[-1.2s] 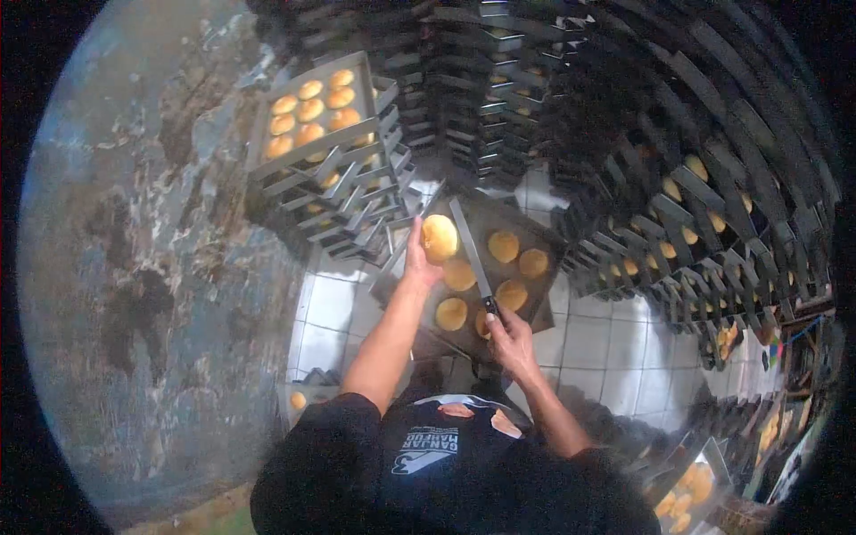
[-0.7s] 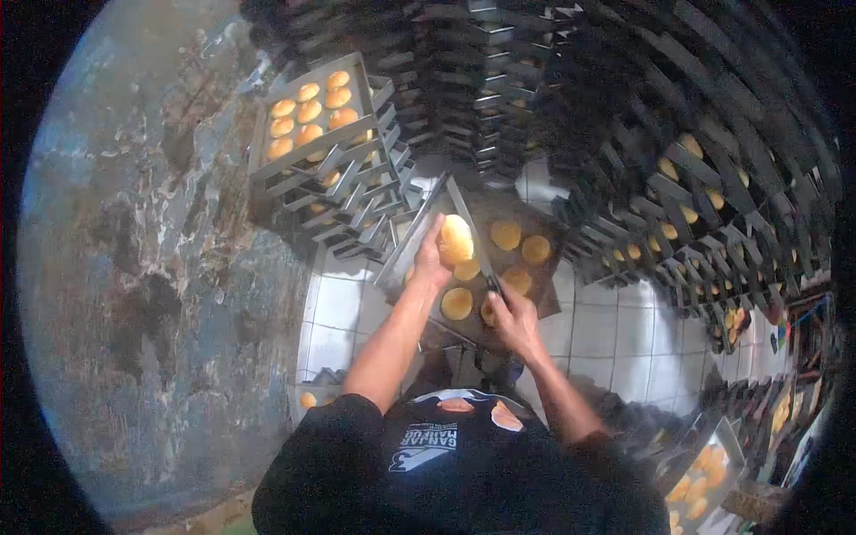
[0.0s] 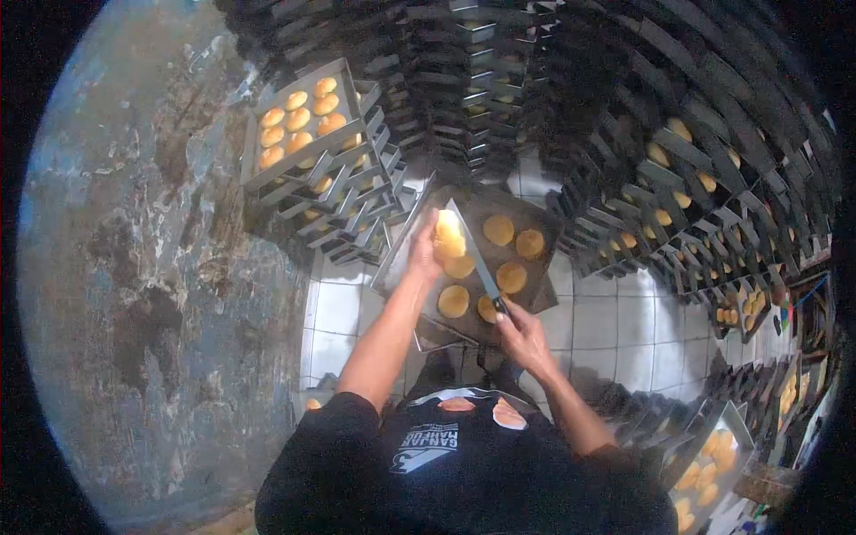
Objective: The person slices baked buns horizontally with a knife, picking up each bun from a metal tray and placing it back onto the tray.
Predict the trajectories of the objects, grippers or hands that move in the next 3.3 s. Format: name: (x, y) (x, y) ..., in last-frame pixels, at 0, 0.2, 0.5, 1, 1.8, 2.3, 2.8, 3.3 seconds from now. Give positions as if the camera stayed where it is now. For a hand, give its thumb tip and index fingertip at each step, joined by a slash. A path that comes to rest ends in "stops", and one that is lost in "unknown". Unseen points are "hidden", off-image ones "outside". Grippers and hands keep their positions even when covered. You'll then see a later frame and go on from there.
long knife with black handle: (479, 262) (481, 246) (485, 259) (486, 259) (473, 245) (535, 340) (475, 273) (384, 377)
round golden bun: (449, 234) (463, 242) (472, 255) (465, 239) (464, 224) (453, 211) (362, 274) (321, 446)
metal tray of buns: (471, 263) (471, 263) (471, 263) (471, 263) (471, 263) (473, 267) (424, 281) (349, 408)
left hand: (432, 210)/(445, 216) (448, 215)/(461, 221) (469, 228)/(473, 235) (461, 208)/(459, 216) (458, 199)/(458, 207) (400, 243)/(388, 248) (373, 345)/(386, 361) (373, 452)/(384, 455)
right hand: (498, 313)/(500, 295) (497, 288)/(494, 281) (501, 291)/(498, 284) (500, 285)/(499, 281) (485, 272)/(483, 269) (539, 380)/(543, 376) (512, 302)/(513, 306) (411, 388)/(417, 388)

